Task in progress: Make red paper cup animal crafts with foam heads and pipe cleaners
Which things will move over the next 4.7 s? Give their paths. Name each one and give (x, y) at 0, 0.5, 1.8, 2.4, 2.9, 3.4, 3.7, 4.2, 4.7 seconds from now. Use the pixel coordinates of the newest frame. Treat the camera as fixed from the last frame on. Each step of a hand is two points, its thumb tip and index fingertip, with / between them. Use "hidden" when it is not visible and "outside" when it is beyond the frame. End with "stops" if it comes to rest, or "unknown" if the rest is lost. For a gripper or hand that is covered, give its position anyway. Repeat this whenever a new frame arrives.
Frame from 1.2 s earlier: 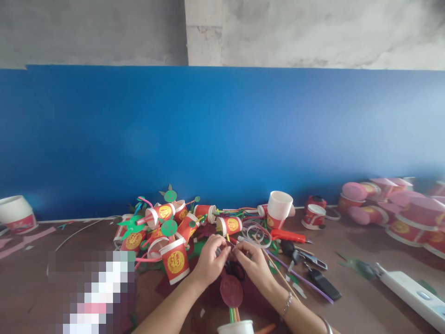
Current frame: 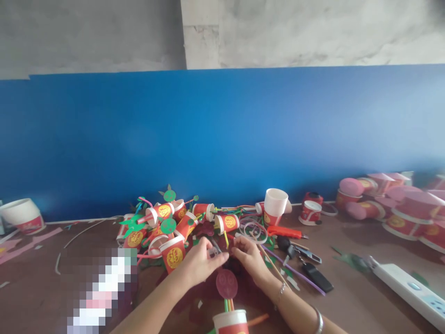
red paper cup animal with maroon foam head: (231, 324) (235, 314) (234, 313) (238, 310) (233, 303) (224, 274) (234, 247) (223, 254) (226, 259)
maroon foam ear piece: (230, 251) (230, 253) (228, 253) (229, 247) (228, 237) hidden hidden hidden hidden
left hand: (224, 255)/(215, 251) (227, 266)/(221, 245) (225, 261)/(217, 244) (226, 258)/(221, 249) (223, 253)/(218, 257) (208, 241)/(205, 239) (203, 250)/(198, 243) (206, 247)/(210, 241) (205, 246)/(210, 245)
right hand: (231, 249)/(232, 249) (231, 252)/(232, 255) (224, 253)/(229, 256) (224, 251)/(232, 259) (234, 236)/(228, 234) (229, 241)/(222, 243) (246, 227)/(234, 228) (240, 235)/(232, 235) (243, 231)/(241, 246)

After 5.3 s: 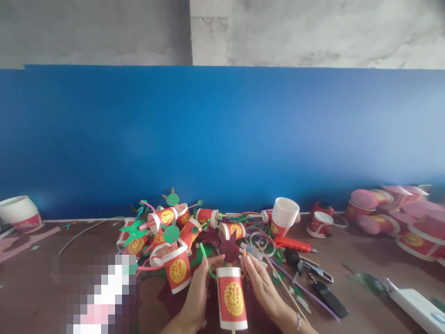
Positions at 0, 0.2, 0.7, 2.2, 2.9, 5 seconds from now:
red paper cup animal with maroon foam head: (232, 298) (232, 302) (234, 309) (233, 310) (250, 282) (239, 296)
small white tape roll: hidden hidden hidden hidden (215, 265) (210, 255)
left hand: (206, 257)/(223, 255) (210, 261)/(217, 248) (218, 266)/(222, 255) (222, 267)/(228, 256) (223, 269)/(227, 272) (211, 261)/(219, 258)
right hand: (244, 258)/(238, 267) (243, 260)/(231, 254) (240, 264)/(229, 255) (237, 265)/(227, 269) (253, 247)/(251, 252) (251, 253)/(250, 264)

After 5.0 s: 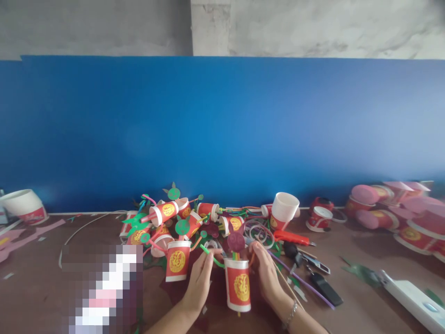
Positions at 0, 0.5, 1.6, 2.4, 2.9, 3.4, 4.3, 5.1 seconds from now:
red paper cup animal with maroon foam head: (238, 285) (233, 295) (212, 310) (209, 316) (210, 312) stops
black-handled scissors: hidden hidden hidden (236, 265) (244, 260) (246, 264) (238, 276) (237, 276)
left hand: (212, 253)/(219, 250) (210, 252)/(220, 258) (213, 252)/(214, 257) (222, 260)/(221, 268) (220, 256)/(217, 265) (220, 255)/(216, 262) (222, 259)/(218, 268) (219, 258)/(215, 266)
right hand: (250, 246)/(249, 256) (246, 247)/(237, 259) (240, 268)/(231, 263) (250, 279)/(237, 263) (260, 275)/(241, 259) (249, 279)/(247, 270) (237, 294)/(241, 281) (231, 290)/(238, 289)

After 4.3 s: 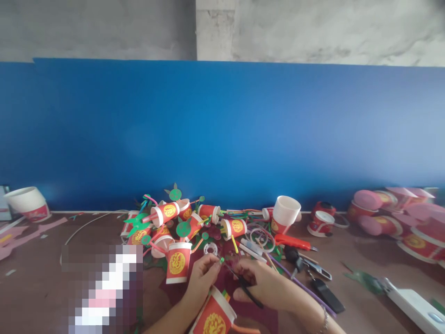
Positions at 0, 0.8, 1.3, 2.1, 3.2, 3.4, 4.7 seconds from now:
red paper cup animal with maroon foam head: (213, 316) (211, 316) (211, 318) (196, 293) (194, 281) stops
black-handled scissors: (238, 279) (237, 280) (243, 274) (252, 267) (234, 258) (234, 258) hidden
small maroon foam cutout: (227, 263) (226, 264) hidden hidden (237, 269) (236, 268) (231, 263)
left hand: (223, 262)/(218, 270) (220, 261)/(216, 268) (219, 260)/(216, 267) (197, 239)/(197, 240) (241, 284)/(240, 259) (238, 274)/(240, 265) (231, 263)/(232, 264)
right hand: (237, 298)/(241, 284) (231, 293)/(238, 292) (232, 284)/(239, 279) (262, 273)/(256, 267) (246, 276)/(243, 284) (244, 267)/(243, 279) (237, 263)/(236, 273)

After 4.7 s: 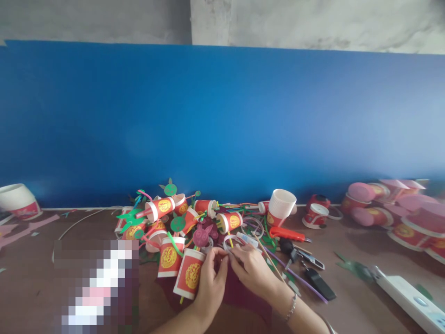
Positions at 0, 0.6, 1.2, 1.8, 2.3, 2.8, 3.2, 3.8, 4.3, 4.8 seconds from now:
black-handled scissors: hidden hidden (235, 252) (240, 262) (241, 255) (239, 257) (238, 258) (237, 256) (233, 252) (240, 257)
left hand: (227, 256)/(227, 257) (225, 257)/(225, 262) (216, 249)/(227, 259) (214, 246)/(228, 241) (227, 253)/(229, 257) (227, 254)/(227, 262) (229, 256)/(228, 265) (229, 254)/(229, 263) (226, 251)/(227, 265) (229, 255)/(228, 262)
right hand: (233, 255)/(232, 266) (233, 256)/(242, 273) (238, 247)/(233, 247) (236, 261)/(232, 260) (236, 252)/(236, 251) (236, 255)/(235, 260) (236, 255)/(233, 259) (231, 252)/(235, 265) (230, 248)/(235, 264) (235, 252)/(231, 253)

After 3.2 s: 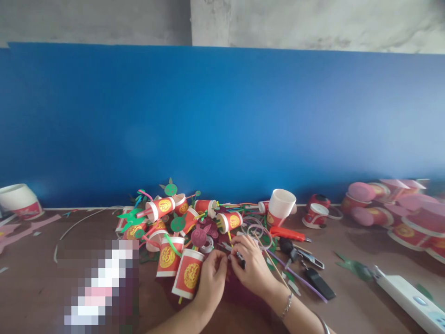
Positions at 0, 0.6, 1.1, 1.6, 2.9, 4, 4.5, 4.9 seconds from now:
right hand: (235, 255)/(233, 259) (231, 251)/(235, 264) (230, 247)/(235, 264) (235, 252)/(231, 252) (231, 254)/(228, 261) (231, 249)/(234, 258) (235, 251)/(231, 253) (231, 255)/(226, 259)

